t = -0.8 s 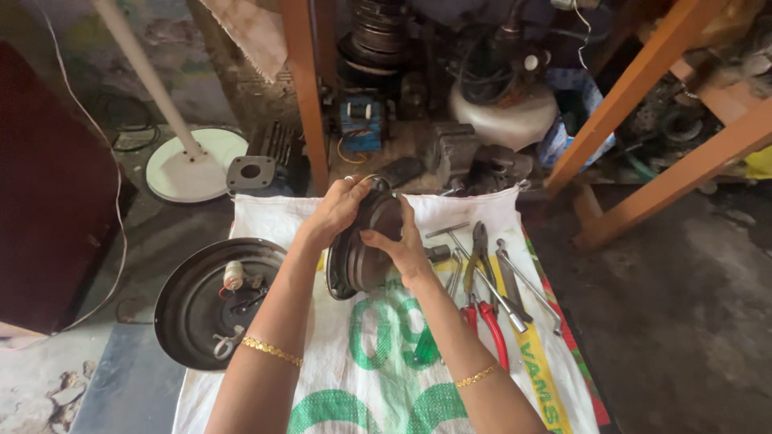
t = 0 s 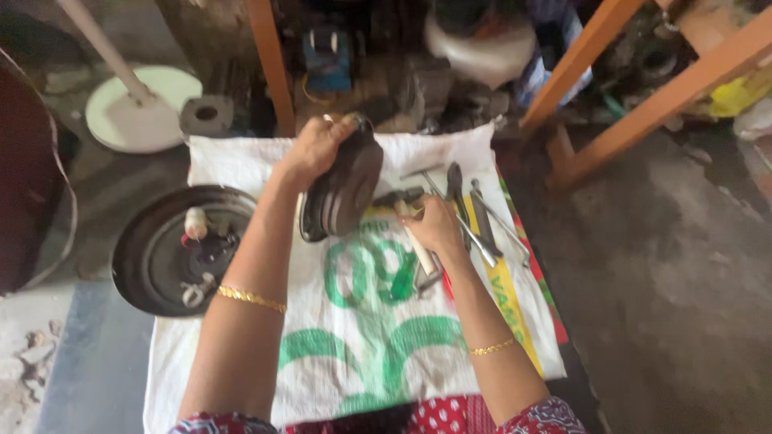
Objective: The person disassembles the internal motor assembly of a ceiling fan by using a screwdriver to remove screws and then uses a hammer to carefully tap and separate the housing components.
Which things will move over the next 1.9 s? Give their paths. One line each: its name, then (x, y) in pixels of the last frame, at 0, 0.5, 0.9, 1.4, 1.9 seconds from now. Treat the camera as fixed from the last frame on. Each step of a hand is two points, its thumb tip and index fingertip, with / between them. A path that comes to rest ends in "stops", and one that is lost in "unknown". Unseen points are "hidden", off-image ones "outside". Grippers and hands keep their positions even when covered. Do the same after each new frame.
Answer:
green-handled screwdriver: (407, 268) (401, 280) (397, 289) (376, 277) (375, 281)
left hand: (350, 121)/(353, 133) (338, 118)/(338, 120) (312, 122)/(320, 127) stops
right hand: (401, 219)/(416, 206) (389, 280)/(404, 255) (389, 323)/(385, 298) (368, 299)/(366, 272) (366, 298)/(368, 272)

